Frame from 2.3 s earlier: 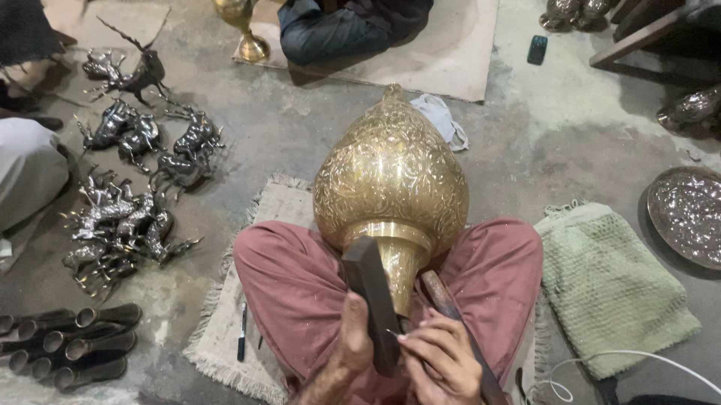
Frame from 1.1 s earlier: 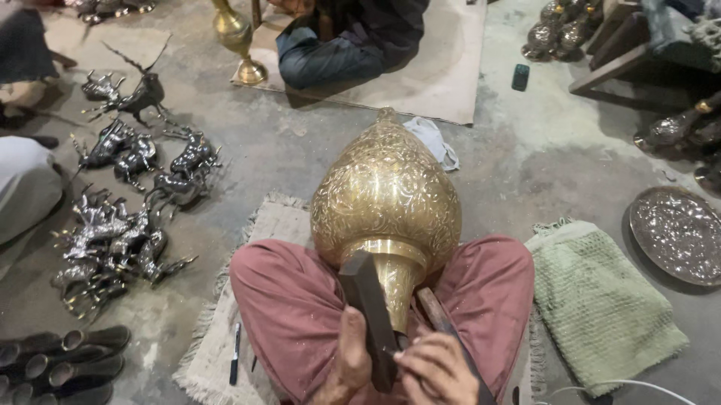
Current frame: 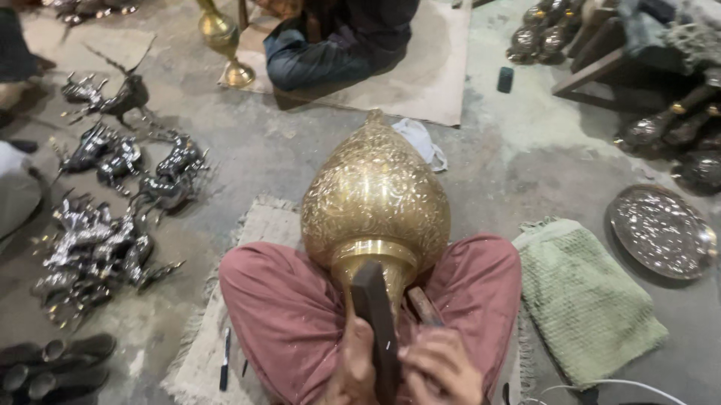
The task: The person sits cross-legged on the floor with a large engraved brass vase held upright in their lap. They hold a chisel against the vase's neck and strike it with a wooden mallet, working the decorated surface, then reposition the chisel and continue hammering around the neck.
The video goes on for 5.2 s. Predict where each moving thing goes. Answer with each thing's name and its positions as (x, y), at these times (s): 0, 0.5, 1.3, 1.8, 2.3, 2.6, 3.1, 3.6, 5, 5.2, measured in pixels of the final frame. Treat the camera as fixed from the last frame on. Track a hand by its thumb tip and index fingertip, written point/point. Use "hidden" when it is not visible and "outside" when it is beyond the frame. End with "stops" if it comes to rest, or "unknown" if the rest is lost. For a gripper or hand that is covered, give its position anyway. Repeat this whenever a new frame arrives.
dark rectangular sharpening stone: (377, 326) (372, 329) (367, 316) (389, 312) (398, 311) (393, 310) (396, 310) (374, 308) (394, 324) (368, 314)
small thin metal chisel: (424, 373) (419, 380) (408, 360) (434, 329) (441, 310) (434, 317) (437, 315) (419, 348) (435, 310) (408, 354)
left hand: (354, 315)/(384, 303) (358, 325)/(385, 315) (352, 300)/(381, 296) (363, 300)/(388, 294) (365, 303)/(388, 292) (360, 305)/(382, 297) (367, 306)/(390, 298) (356, 301)/(380, 293) (371, 320)/(386, 298) (353, 301)/(378, 289)
right hand: (412, 362)/(405, 347) (405, 357)/(409, 344) (399, 343)/(402, 335) (420, 328)/(418, 316) (423, 308)/(427, 298) (422, 322)/(422, 311) (425, 318)/(427, 303) (406, 339)/(403, 327) (418, 315)/(419, 302) (399, 336)/(402, 324)

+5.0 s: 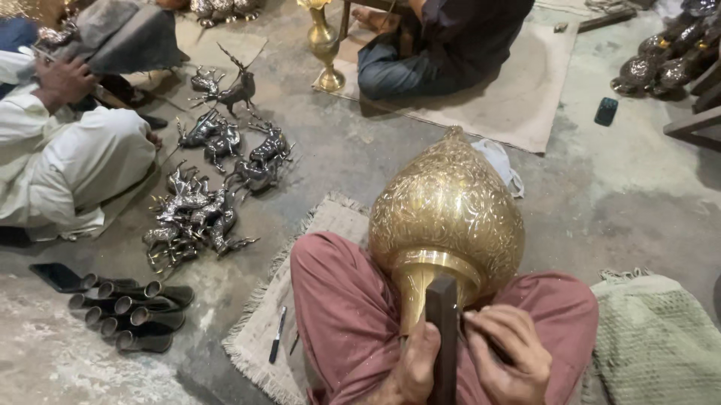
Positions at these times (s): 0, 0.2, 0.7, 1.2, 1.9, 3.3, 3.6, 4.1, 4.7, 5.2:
dark rectangular sharpening stone: (444, 342) (418, 326) (428, 342) (444, 346) (436, 344) (428, 333) (445, 343) (424, 333) (444, 344) (431, 336)
small thin metal chisel: (489, 340) (454, 377) (471, 371) (488, 343) (480, 363) (465, 379) (490, 348) (460, 383) (489, 343) (467, 372)
left hand: (422, 332)/(440, 314) (406, 310)/(431, 304) (414, 323)/(435, 307) (429, 339)/(423, 297) (427, 332)/(421, 293) (420, 317)/(442, 319) (426, 329)/(444, 319) (415, 317)/(438, 309) (415, 326)/(439, 320) (406, 319)/(434, 317)
right hand: (470, 340)/(473, 327) (447, 356)/(452, 345) (456, 359)/(458, 344) (469, 342)/(473, 328) (464, 354)/(468, 341) (460, 368)/(458, 350) (468, 349)/(471, 333) (457, 363)/(457, 350) (471, 347)/(473, 331) (452, 359)/(453, 348)

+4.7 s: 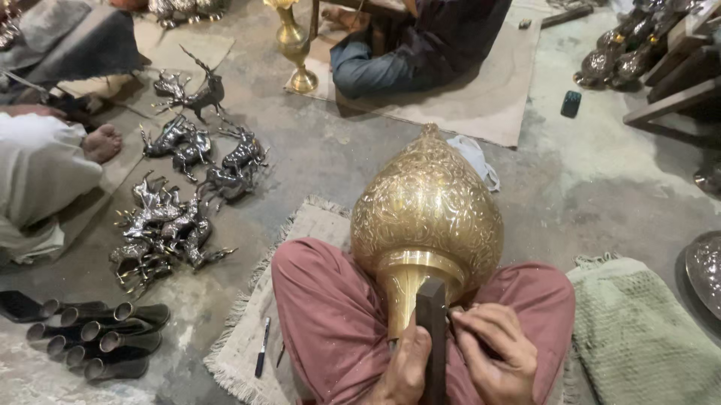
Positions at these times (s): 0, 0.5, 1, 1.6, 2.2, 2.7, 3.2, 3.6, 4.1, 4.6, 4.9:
dark rectangular sharpening stone: (433, 342) (419, 335) (412, 335) (439, 344) (413, 330) (430, 327) (420, 327) (417, 323) (405, 321) (426, 329) (409, 325)
small thin metal chisel: (475, 336) (456, 368) (450, 380) (479, 339) (457, 366) (475, 323) (464, 351) (463, 350) (451, 359) (474, 326) (454, 358)
left hand: (403, 327)/(426, 318) (394, 320)/(421, 316) (402, 319)/(428, 323) (426, 331)/(428, 338) (407, 313)/(418, 290) (416, 315)/(431, 292) (407, 309)/(425, 289) (408, 304)/(422, 284) (396, 299)/(415, 288) (410, 308)/(427, 294) (400, 307)/(420, 294)
right hand: (458, 342)/(460, 327) (441, 356)/(442, 345) (447, 353)/(444, 344) (461, 347)/(462, 335) (444, 357)/(444, 343) (458, 328)/(459, 312) (444, 343)/(444, 329) (446, 340)/(445, 327) (443, 348)/(439, 329) (453, 328)/(454, 312) (443, 343)/(441, 330)

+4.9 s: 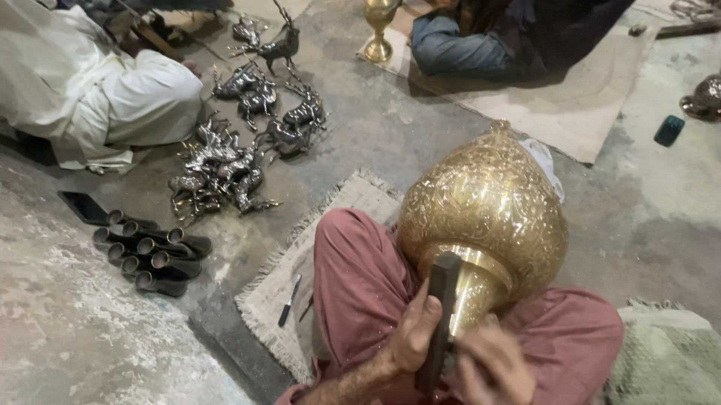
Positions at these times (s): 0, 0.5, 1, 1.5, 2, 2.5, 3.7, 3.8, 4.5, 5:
dark rectangular sharpening stone: (438, 320) (454, 329) (440, 319) (437, 319) (458, 333) (447, 327) (435, 321) (445, 329) (432, 317) (453, 329)
small thin metal chisel: (475, 362) (499, 329) (477, 355) (471, 366) (505, 338) (489, 360) (466, 372) (490, 353) (464, 369) (500, 339)
left hand: (435, 300)/(455, 292) (441, 303)/(462, 301) (434, 298)/(456, 287) (434, 300)/(454, 284) (451, 311)/(469, 299) (442, 306)/(461, 290) (434, 306)/(455, 294) (441, 307)/(461, 299) (433, 300)/(452, 283) (446, 307)/(460, 314)
right hand: (466, 345)/(469, 332) (477, 328)/(482, 315) (466, 341)/(469, 331) (463, 351)/(464, 337) (481, 336)/(489, 324) (474, 346)/(483, 338) (462, 348)/(463, 333) (469, 342)/(473, 337) (458, 353)/(458, 335) (482, 336)/(486, 323)

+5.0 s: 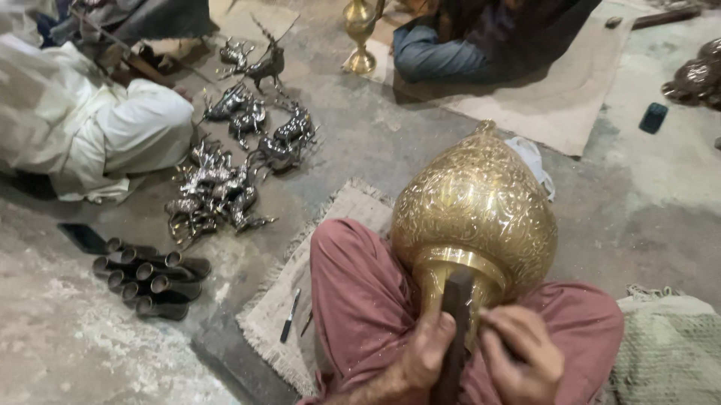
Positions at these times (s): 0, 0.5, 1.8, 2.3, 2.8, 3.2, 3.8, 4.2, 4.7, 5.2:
dark rectangular sharpening stone: (454, 332) (447, 330) (437, 323) (453, 332) (457, 337) (455, 334) (452, 331) (456, 333) (459, 334) (441, 324)
small thin metal chisel: (502, 339) (492, 348) (472, 377) (499, 354) (502, 350) (501, 358) (495, 363) (504, 359) (508, 347) (477, 372)
left hand: (445, 309)/(461, 316) (438, 309)/(461, 299) (432, 304)/(452, 290) (443, 310)/(460, 309) (448, 313)/(470, 312) (445, 309)/(467, 308) (445, 309)/(465, 307) (449, 314)/(469, 309) (448, 311)/(468, 308) (434, 305)/(455, 284)
right hand: (484, 337)/(487, 323) (474, 342)/(475, 326) (470, 357)/(472, 342) (479, 349)/(477, 340) (483, 345)/(487, 332) (482, 347)/(486, 335) (476, 352)/(481, 340) (488, 352)/(489, 338) (486, 344)/(489, 330) (471, 351)/(473, 337)

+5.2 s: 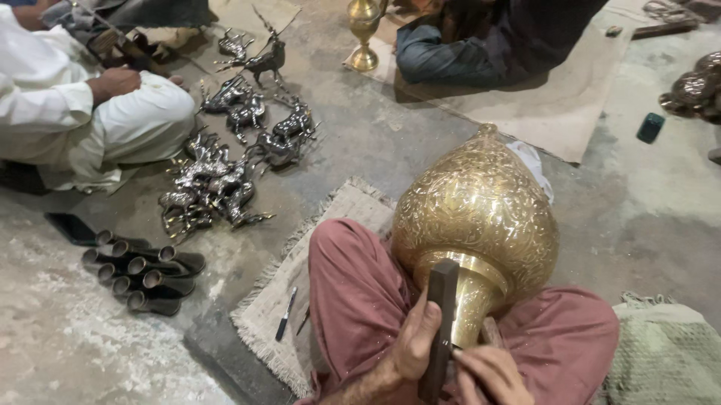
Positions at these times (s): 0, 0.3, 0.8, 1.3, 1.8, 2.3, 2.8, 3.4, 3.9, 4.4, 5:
dark rectangular sharpening stone: (439, 327) (452, 332) (439, 326) (455, 332) (460, 335) (451, 326) (447, 332) (448, 327) (439, 326) (455, 329) (435, 322)
small thin metal chisel: (473, 375) (496, 360) (471, 378) (499, 354) (506, 346) (485, 372) (488, 367) (483, 369) (472, 370) (501, 336) (466, 371)
left hand: (433, 309)/(454, 287) (443, 311)/(465, 307) (436, 308)/(458, 304) (445, 310)/(466, 304) (450, 313)/(470, 307) (446, 309)/(465, 307) (441, 311)/(462, 305) (442, 307)/(464, 312) (437, 304)/(457, 289) (447, 305)/(465, 298) (432, 304)/(451, 293)
right hand: (467, 354)/(470, 340) (477, 350)/(481, 339) (465, 358)/(471, 344) (477, 350)/(482, 336) (487, 343)/(492, 328) (473, 355)/(475, 341) (480, 348)/(480, 342) (471, 351)/(473, 339) (463, 356)/(465, 341) (482, 338)/(487, 324) (463, 353)/(464, 338)

